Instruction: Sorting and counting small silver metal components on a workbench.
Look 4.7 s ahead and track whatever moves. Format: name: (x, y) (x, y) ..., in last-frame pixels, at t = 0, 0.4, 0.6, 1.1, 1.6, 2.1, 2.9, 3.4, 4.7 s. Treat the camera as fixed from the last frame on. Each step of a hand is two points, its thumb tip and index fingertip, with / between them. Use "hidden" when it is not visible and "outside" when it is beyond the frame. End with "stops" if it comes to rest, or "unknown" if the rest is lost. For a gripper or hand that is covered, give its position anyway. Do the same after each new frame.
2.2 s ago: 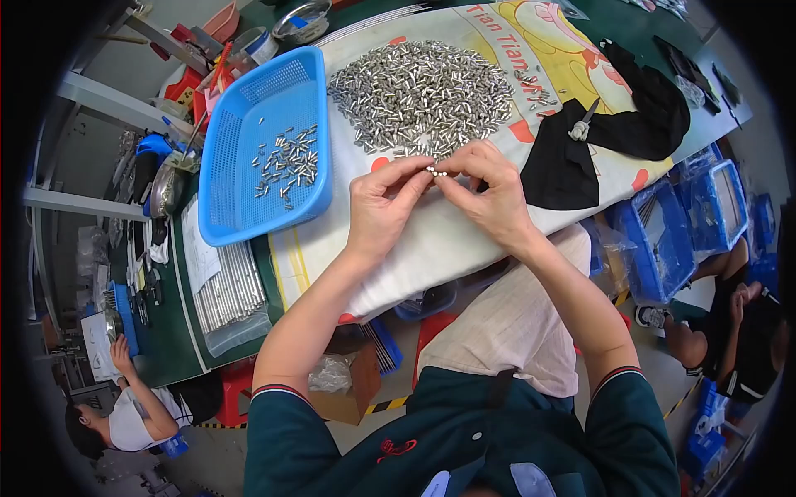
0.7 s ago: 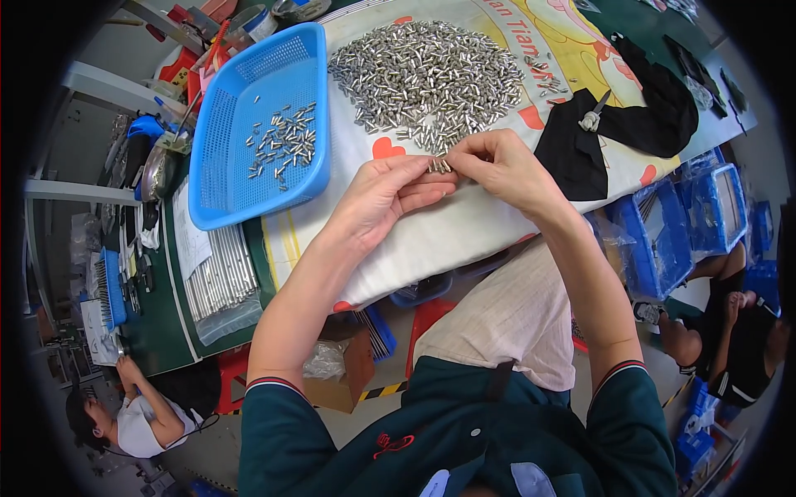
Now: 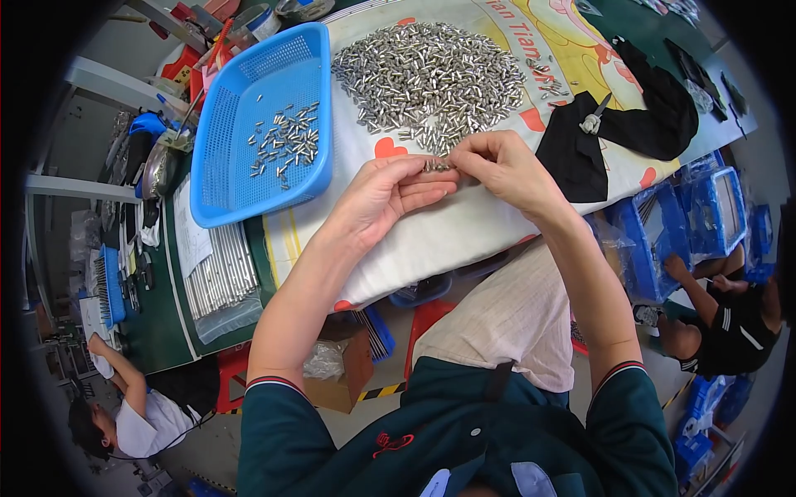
right hand: (451, 158)/(450, 171) (448, 161)/(446, 159) (448, 169)/(444, 160) (443, 173)/(446, 161) (446, 162)/(443, 157) (447, 163)/(438, 157) (446, 166)/(440, 163) (470, 139)/(471, 138) (437, 164)/(437, 166)

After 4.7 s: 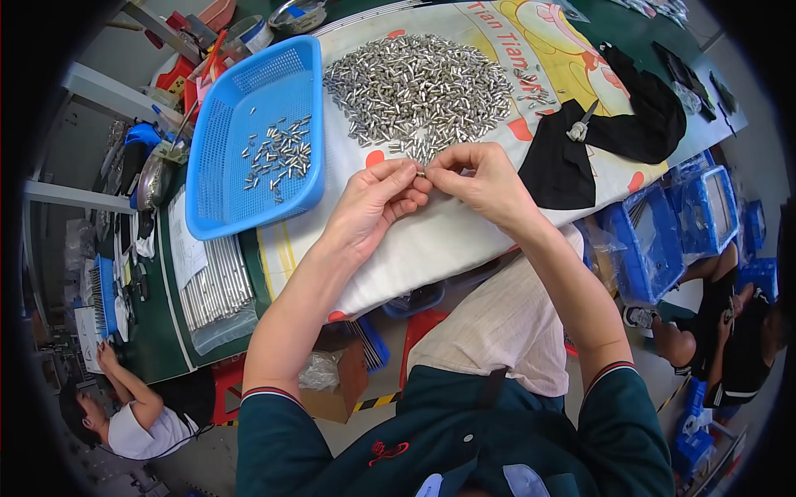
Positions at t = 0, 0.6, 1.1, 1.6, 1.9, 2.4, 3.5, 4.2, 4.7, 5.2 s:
left hand: (405, 165)/(416, 167) (406, 163)/(419, 168) (401, 162)/(421, 167) (396, 162)/(423, 168) (398, 163)/(424, 169) (263, 115)/(249, 107) (391, 158)/(391, 151) (390, 163)/(392, 157) (391, 168)/(392, 162) (389, 161)/(390, 154)
right hand: (427, 176)/(426, 178) (424, 174)/(426, 177) (498, 126)/(504, 126) (471, 136)/(474, 127) (471, 140)/(471, 131) (458, 170)/(461, 162) (460, 173)/(459, 170) (483, 173)/(480, 168) (460, 171)/(455, 165) (433, 163)/(427, 157)

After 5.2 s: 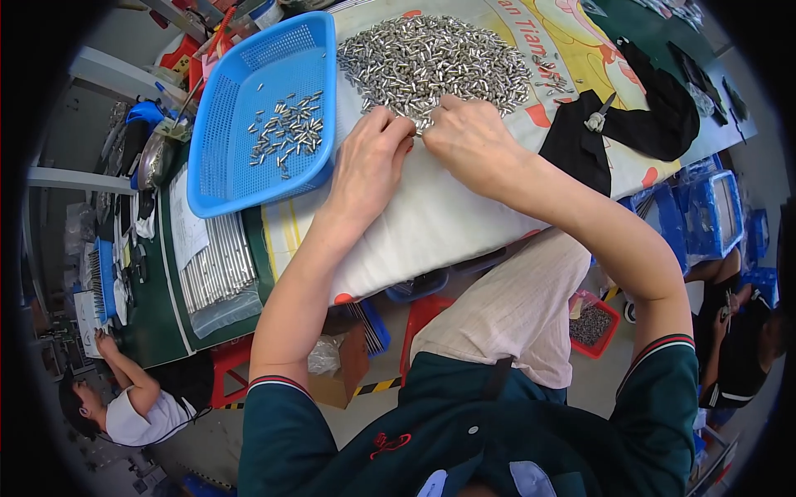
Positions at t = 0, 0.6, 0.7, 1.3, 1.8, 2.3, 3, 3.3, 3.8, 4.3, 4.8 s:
bunch of small silver metal pins: hidden (450, 138) (450, 139) (445, 137) (448, 144) (445, 153) (440, 155) stops
left hand: (405, 141)/(405, 133) (434, 143)/(439, 133) (435, 142)/(441, 133) (434, 142)/(437, 127) (434, 149)/(442, 142) (430, 148)/(444, 150) (434, 156)/(448, 152) (428, 150)/(448, 155) stops
right hand: (449, 145)/(443, 138) (449, 150)/(448, 139) (450, 150)/(448, 139) (449, 147)/(448, 137) (447, 153)/(452, 151) (448, 162)/(458, 160) (449, 161)/(458, 161) (458, 151)/(459, 161) (456, 154)/(460, 162) (450, 154)/(458, 163) (458, 154)/(460, 164)

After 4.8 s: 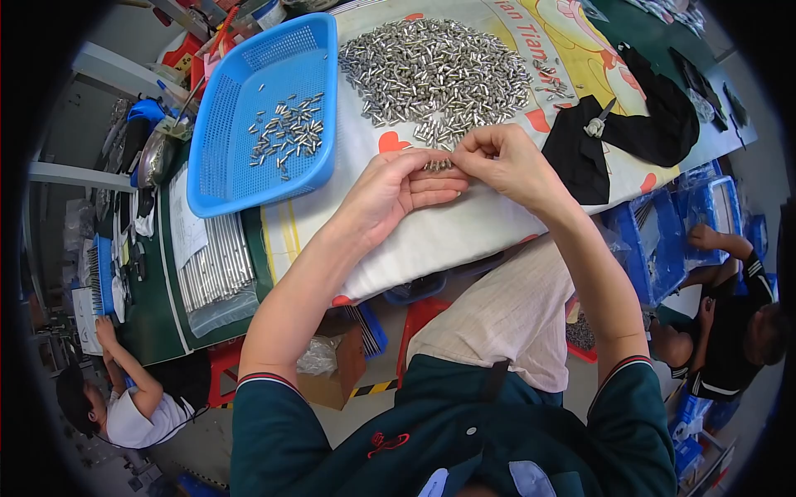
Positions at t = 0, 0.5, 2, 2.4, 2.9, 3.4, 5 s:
left hand: (422, 150)/(446, 157) (421, 149)/(447, 160) (401, 156)/(394, 155) (410, 144)/(415, 135) (406, 162)/(407, 155) (399, 167)/(401, 163) (406, 164)/(409, 162)
right hand: (456, 158)/(457, 167) (453, 157)/(455, 167) (486, 174)/(482, 168) (489, 175)/(489, 173) (457, 136)/(458, 134) (469, 146)/(470, 146) (457, 174)/(457, 170)

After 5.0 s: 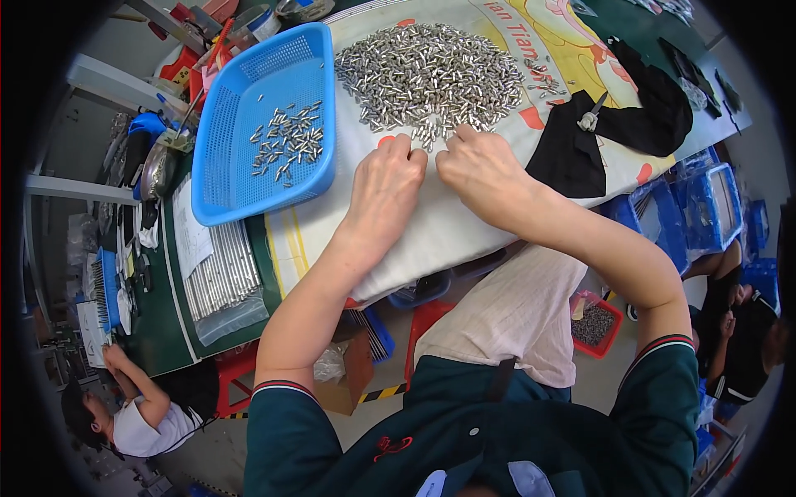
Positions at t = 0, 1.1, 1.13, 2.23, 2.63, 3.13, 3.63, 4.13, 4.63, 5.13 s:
left hand: (406, 168)/(409, 165) (436, 162)/(443, 156) (435, 163)/(442, 157) (425, 156)/(438, 161) (423, 155)/(437, 162) (423, 156)/(440, 164) (421, 154)/(440, 164) (421, 155)/(440, 164) (424, 157)/(439, 161) (427, 159)/(442, 163)
right hand: (456, 175)/(455, 171) (448, 171)/(451, 161) (448, 172)/(451, 163) (449, 165)/(450, 171) stops

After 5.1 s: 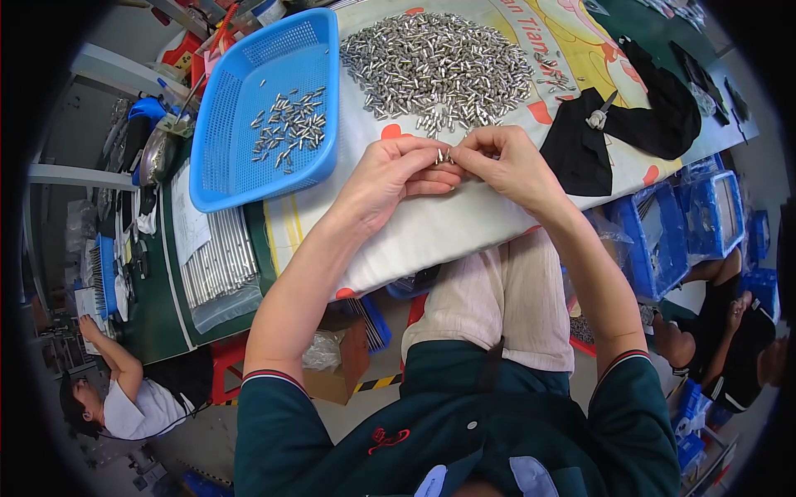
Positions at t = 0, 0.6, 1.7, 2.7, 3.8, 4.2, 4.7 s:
left hand: (431, 148)/(447, 153) (424, 139)/(441, 148) (430, 141)/(434, 152) (430, 148)/(442, 154) (433, 144)/(431, 135) (428, 153)/(428, 146) (419, 157)/(420, 151)
right hand: (451, 154)/(456, 165) (446, 157)/(450, 149) (452, 151)/(445, 143) (493, 130)/(495, 128) (467, 158)/(474, 152) (469, 161)/(478, 151) (480, 166)/(477, 162)

